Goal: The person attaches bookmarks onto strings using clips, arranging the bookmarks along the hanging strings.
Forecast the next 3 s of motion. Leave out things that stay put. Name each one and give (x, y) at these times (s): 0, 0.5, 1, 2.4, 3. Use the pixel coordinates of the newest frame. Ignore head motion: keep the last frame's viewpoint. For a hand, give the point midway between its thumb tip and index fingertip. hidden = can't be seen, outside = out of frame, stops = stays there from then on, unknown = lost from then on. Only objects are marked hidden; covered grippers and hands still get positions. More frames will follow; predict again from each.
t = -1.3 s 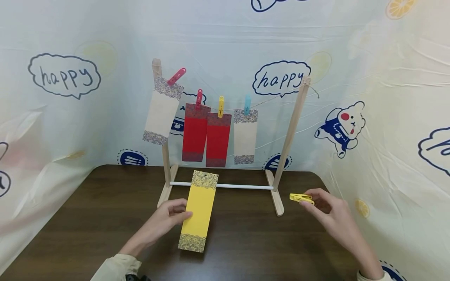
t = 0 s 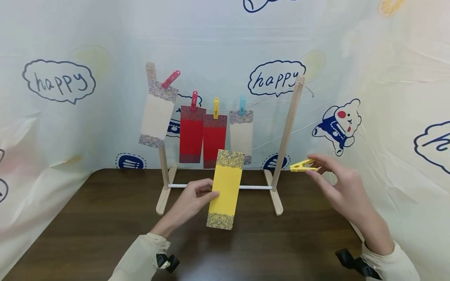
yellow bookmark with patterned ends: (226, 189) (238, 175) (250, 165) (273, 142) (272, 137)
yellow plastic clothespin: (303, 166) (298, 144) (296, 131) (279, 85) (267, 89)
left hand: (214, 192) (228, 179) (239, 167) (262, 146) (262, 142)
right hand: (301, 167) (295, 144) (290, 130) (269, 82) (256, 83)

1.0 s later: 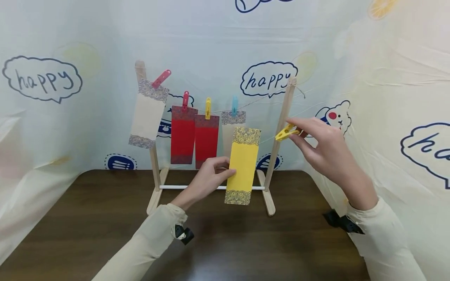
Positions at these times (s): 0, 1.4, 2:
yellow bookmark with patterned ends: (243, 166) (265, 143) (264, 138)
yellow plastic clothespin: (288, 133) (271, 86) (259, 90)
left hand: (231, 168) (254, 147) (254, 143)
right hand: (281, 131) (261, 83) (248, 84)

